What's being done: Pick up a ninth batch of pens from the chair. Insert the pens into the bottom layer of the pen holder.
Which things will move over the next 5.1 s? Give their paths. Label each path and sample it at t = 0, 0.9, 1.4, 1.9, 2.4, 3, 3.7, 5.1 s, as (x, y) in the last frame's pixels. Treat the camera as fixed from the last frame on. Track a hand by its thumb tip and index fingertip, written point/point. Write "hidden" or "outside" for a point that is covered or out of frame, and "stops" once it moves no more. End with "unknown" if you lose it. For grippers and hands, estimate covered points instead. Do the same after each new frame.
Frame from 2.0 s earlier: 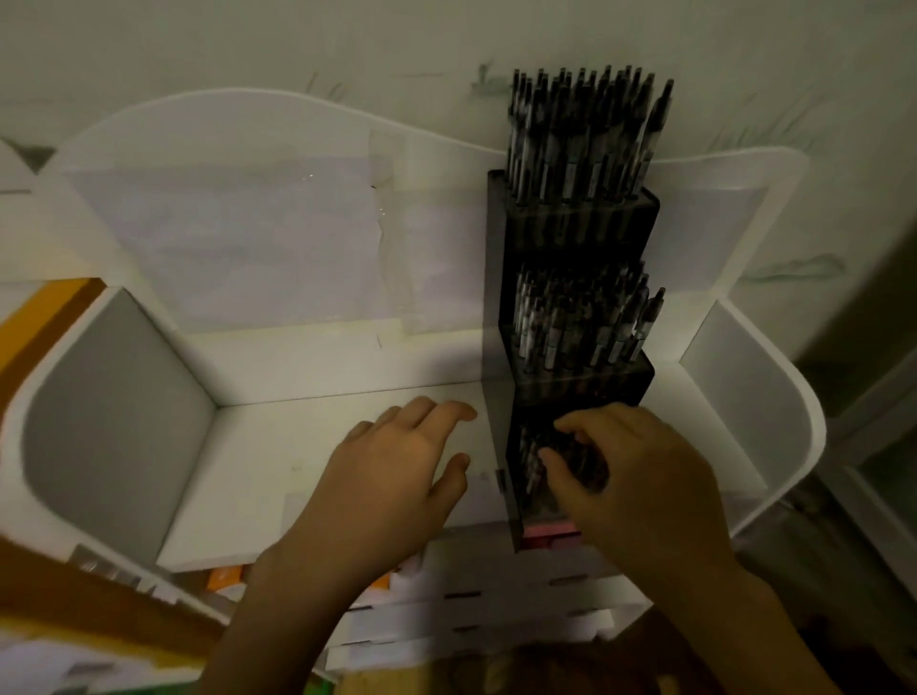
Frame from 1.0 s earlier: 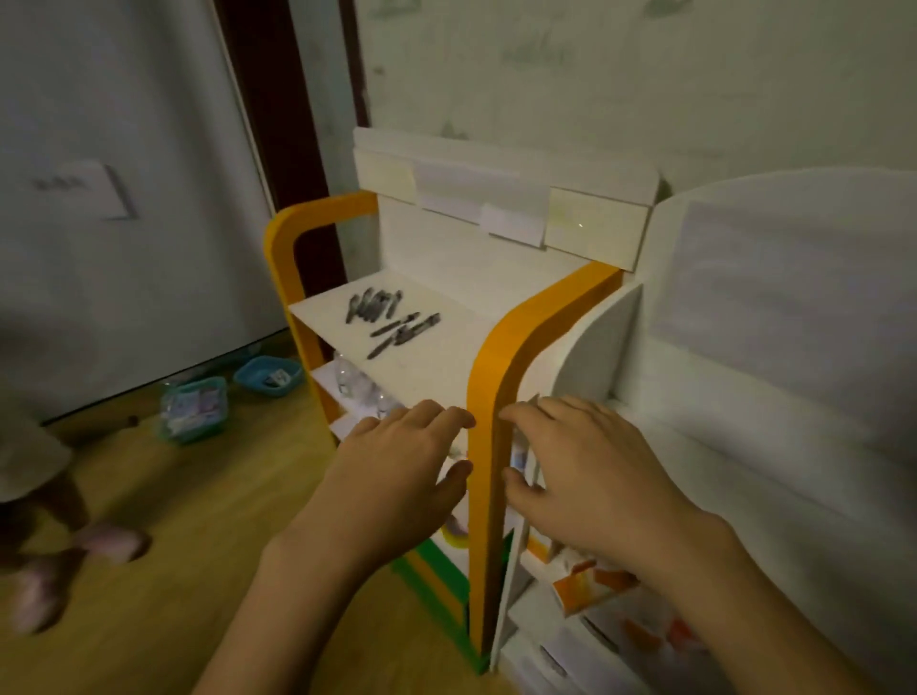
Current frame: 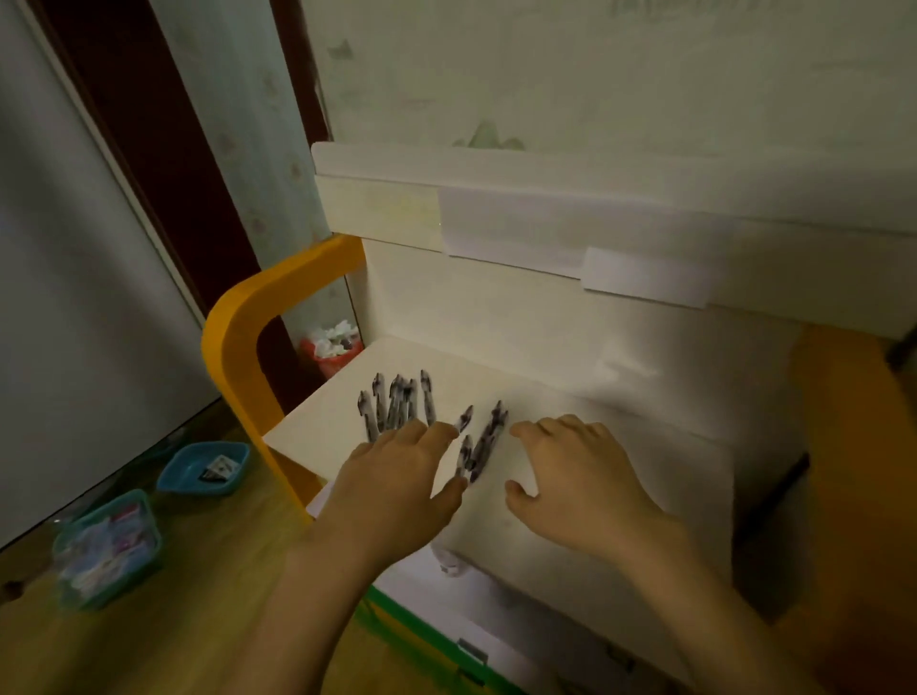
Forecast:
bunch of black pens: (393, 403) (395, 405) (417, 399) (432, 402) (437, 401) (430, 379) (594, 330) hidden
left hand: (468, 466)/(461, 413) (399, 402)/(354, 390) (425, 413)/(394, 390) (423, 409)/(411, 400) (421, 411)/(414, 411) (416, 386)/(411, 387) (566, 341)/(566, 342) unknown
right hand: (504, 474)/(510, 435) (468, 388)/(476, 363) (448, 385)/(459, 362) (450, 391)/(459, 376) (449, 389)/(460, 376) (464, 382)/(476, 369) (582, 381)/(618, 351) unknown

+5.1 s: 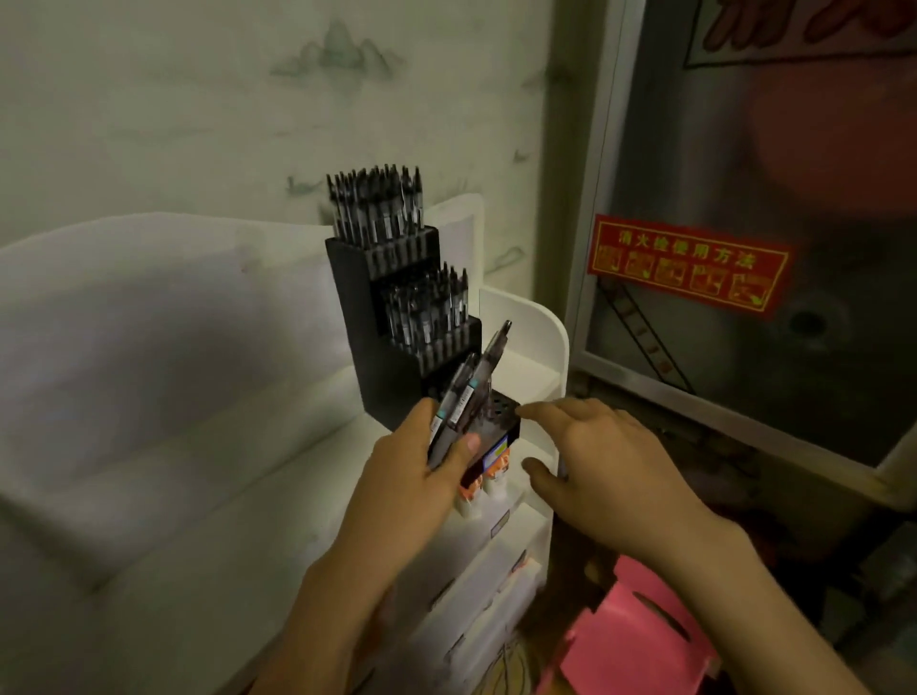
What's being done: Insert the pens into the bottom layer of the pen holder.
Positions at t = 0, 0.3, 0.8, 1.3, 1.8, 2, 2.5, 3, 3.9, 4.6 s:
bunch of black pens: (464, 400) (474, 344) (472, 318) (449, 340) (418, 363) (419, 367) (410, 363) (416, 357) (433, 360) (443, 364)
black click pen: hidden hidden hidden (469, 308) (490, 297) (481, 347) (466, 379) (461, 397) hidden hidden
left hand: (474, 426)/(464, 411) (484, 364)/(479, 362) (485, 337)/(483, 339) (463, 349)/(462, 343) (435, 368)/(433, 370) (435, 371)/(433, 373) (426, 370)/(423, 368) (432, 364)/(431, 364) (450, 367)/(443, 374) (463, 369)/(453, 379)
right hand: (521, 458)/(515, 399) (516, 377)/(503, 335) (501, 278)/(483, 275) (486, 268)/(467, 279) (498, 280)/(494, 278) (479, 341)/(481, 335) (464, 372)/(461, 370) (455, 403)/(461, 398) (472, 349)/(465, 337) (505, 277)/(491, 281)

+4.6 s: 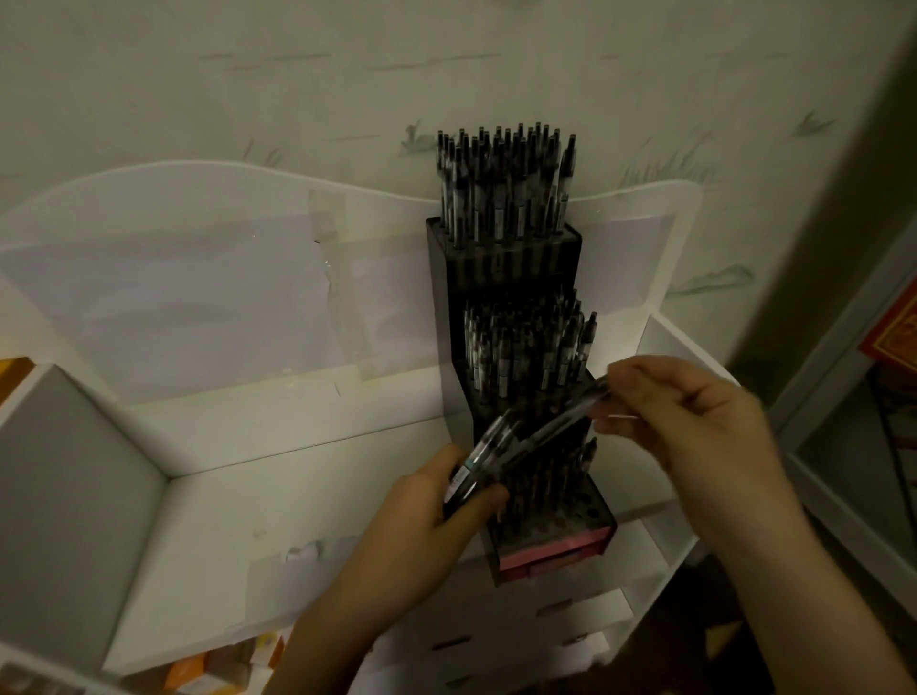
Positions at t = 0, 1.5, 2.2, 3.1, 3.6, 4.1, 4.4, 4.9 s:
bunch of black pens: (480, 461) (457, 450) (497, 457) (484, 451) (475, 450) (483, 453) (490, 455) (518, 462)
black click pen: (559, 423) (530, 488) hidden hidden hidden hidden hidden hidden
black click pen: hidden hidden (515, 437) (632, 439) (578, 470) (556, 489) (551, 493) hidden
left hand: (505, 483)/(484, 492) (477, 468)/(462, 480) (522, 470)/(507, 473) (505, 459)/(487, 472) (497, 459)/(481, 474) (504, 461)/(488, 473) (511, 466)/(493, 477) (548, 463)/(537, 486)
right hand: (628, 379)/(606, 369) (531, 484)/(537, 471) (547, 433)/(537, 393) (663, 429)/(658, 420) (573, 462)/(579, 456) (545, 488)/(557, 482) (539, 494)/(553, 477) (576, 452)/(558, 427)

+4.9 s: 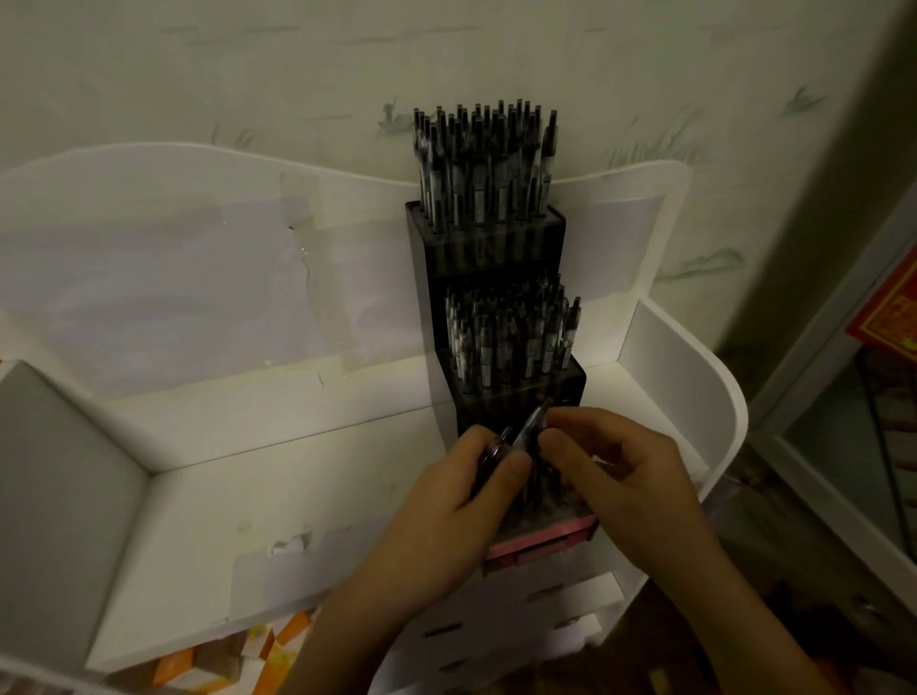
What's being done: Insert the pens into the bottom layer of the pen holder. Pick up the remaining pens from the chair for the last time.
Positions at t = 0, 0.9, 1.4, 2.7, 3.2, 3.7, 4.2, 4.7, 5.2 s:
black click pen: (524, 434) (598, 450) (568, 456) hidden hidden hidden hidden hidden hidden
black click pen: hidden hidden hidden (494, 454) (540, 462) (621, 445) (588, 460) (581, 468) hidden
left hand: (528, 453)/(518, 476) (513, 453)/(528, 449) (505, 460)/(520, 451) (486, 465)/(509, 409) (526, 478)/(546, 436) (503, 467)/(515, 425) (484, 471)/(493, 428) (489, 468)/(496, 421) (423, 482)/(412, 417)
right hand: (556, 441)/(539, 416) (605, 436)/(602, 433) (576, 443)/(572, 433) (531, 461)/(527, 433) (565, 450)/(563, 440) (633, 435)/(639, 427) (585, 455)/(587, 448) (576, 463)/(585, 423) (476, 470)/(461, 395)

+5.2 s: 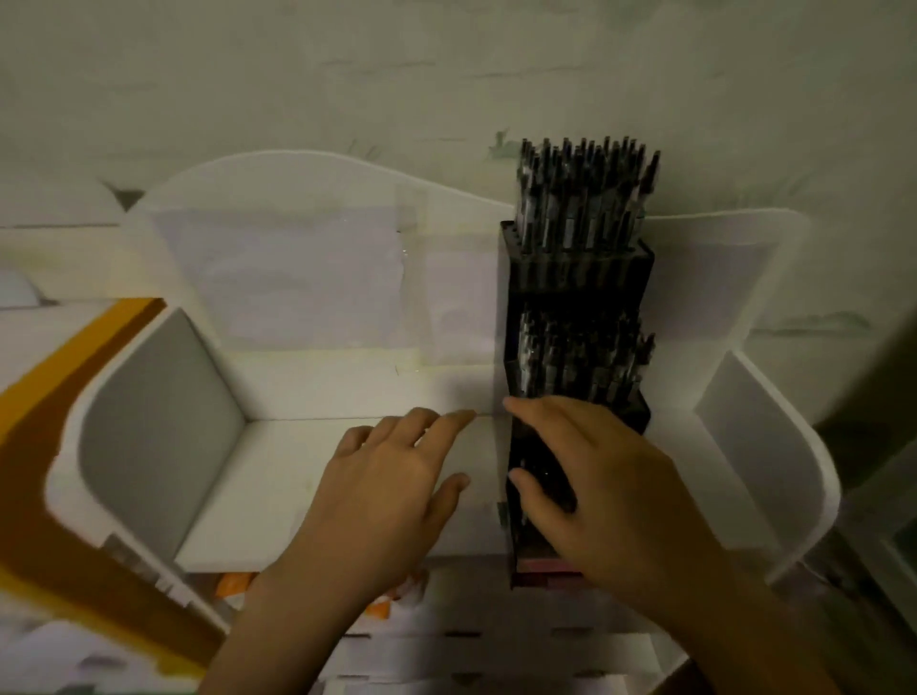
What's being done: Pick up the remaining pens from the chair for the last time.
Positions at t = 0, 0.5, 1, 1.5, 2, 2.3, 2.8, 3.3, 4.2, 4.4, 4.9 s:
left hand: (467, 474)/(468, 414) (70, 574)/(47, 475) outside outside outside outside outside outside outside outside outside
right hand: (517, 474)/(516, 402) (144, 544)/(121, 467) outside outside outside outside outside outside outside outside outside

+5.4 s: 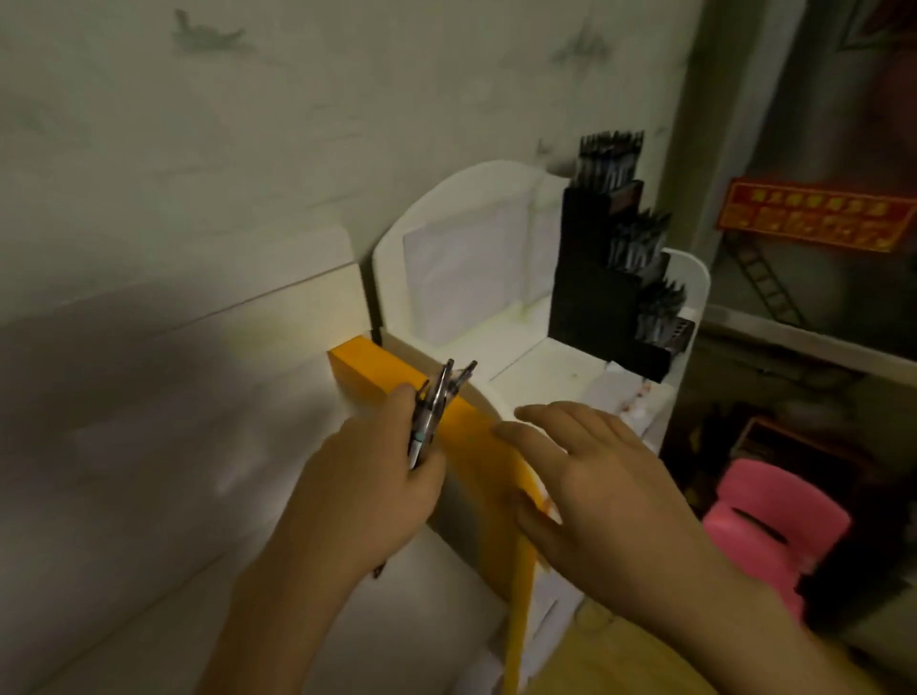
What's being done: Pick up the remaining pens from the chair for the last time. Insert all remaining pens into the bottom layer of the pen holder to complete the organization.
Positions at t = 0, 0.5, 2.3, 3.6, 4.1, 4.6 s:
bunch of black pens: (431, 418) (726, 340) (701, 245) (646, 293) stops
black click pen: hidden hidden hidden (686, 300) (681, 306) (671, 327)
left hand: (438, 433)/(436, 426) (753, 351)/(744, 337) (717, 241)/(694, 240) (653, 299)/(656, 291) stops
right hand: (514, 496)/(506, 435) (795, 427)/(780, 378) (734, 323)/(724, 317) (685, 307)/(686, 295) (683, 306)/(671, 305) (668, 328)/(666, 328)

